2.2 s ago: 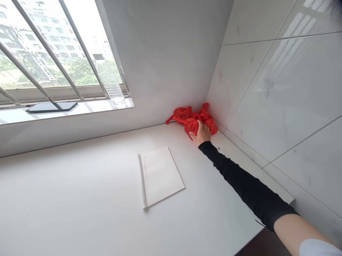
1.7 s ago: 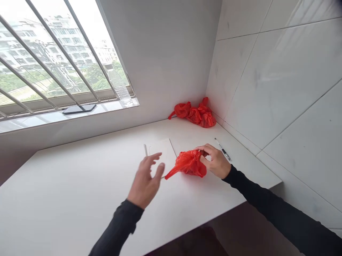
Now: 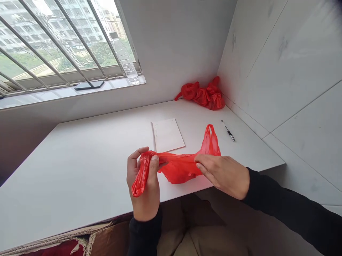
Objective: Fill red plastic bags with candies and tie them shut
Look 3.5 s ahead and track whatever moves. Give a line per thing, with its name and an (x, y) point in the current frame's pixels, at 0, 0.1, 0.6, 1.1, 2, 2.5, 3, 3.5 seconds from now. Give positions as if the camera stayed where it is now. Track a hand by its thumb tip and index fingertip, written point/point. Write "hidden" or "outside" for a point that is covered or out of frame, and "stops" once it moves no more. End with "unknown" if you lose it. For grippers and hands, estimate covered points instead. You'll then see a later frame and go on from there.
red plastic bag of candies: (181, 167) (180, 168) (177, 173) (175, 177) (170, 185) (172, 183) (173, 184) (172, 181)
left hand: (159, 155)/(149, 151) (157, 155)/(148, 150) (163, 164)/(159, 165) unknown
right hand: (200, 166)/(200, 168) (198, 171)/(201, 176) (190, 160)/(189, 154) unknown

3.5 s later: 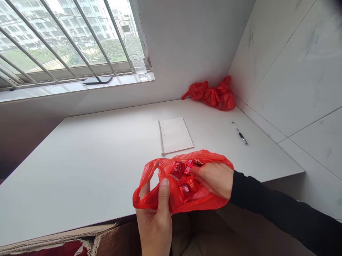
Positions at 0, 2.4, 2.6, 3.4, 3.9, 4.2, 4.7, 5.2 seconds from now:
red plastic bag of candies: (186, 183) (245, 209) (228, 227) (201, 216) (198, 228) (199, 234) (203, 211) (214, 176)
right hand: (203, 177)/(198, 178) (287, 217)/(279, 242) outside (220, 224)/(221, 230) (204, 222)/(192, 219) (206, 223)/(203, 228) (216, 220)/(216, 219) (238, 151)/(234, 153)

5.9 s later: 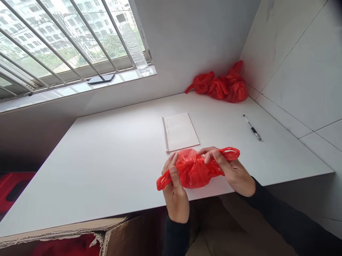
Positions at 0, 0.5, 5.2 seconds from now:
red plastic bag of candies: (192, 169) (185, 165) hidden
left hand: (173, 167)/(175, 155) (185, 163)/(178, 149) (166, 156)/(170, 146)
right hand: (215, 151)/(207, 164) (193, 170)/(185, 154) (247, 129)/(254, 128)

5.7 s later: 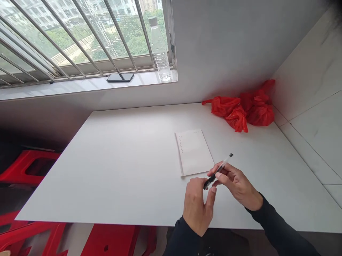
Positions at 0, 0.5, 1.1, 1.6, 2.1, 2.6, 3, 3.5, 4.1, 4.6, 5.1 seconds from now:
black and clear pen: (218, 171) (223, 163) (199, 150) stops
clear pen cap with black clip: (206, 186) (203, 190) (161, 151) (169, 134) stops
left hand: (211, 189)/(210, 185) (201, 195)/(200, 210) (169, 153)/(166, 155) (175, 137)/(172, 135) stops
right hand: (217, 173)/(213, 174) (223, 159)/(219, 168) (187, 152)/(188, 153) stops

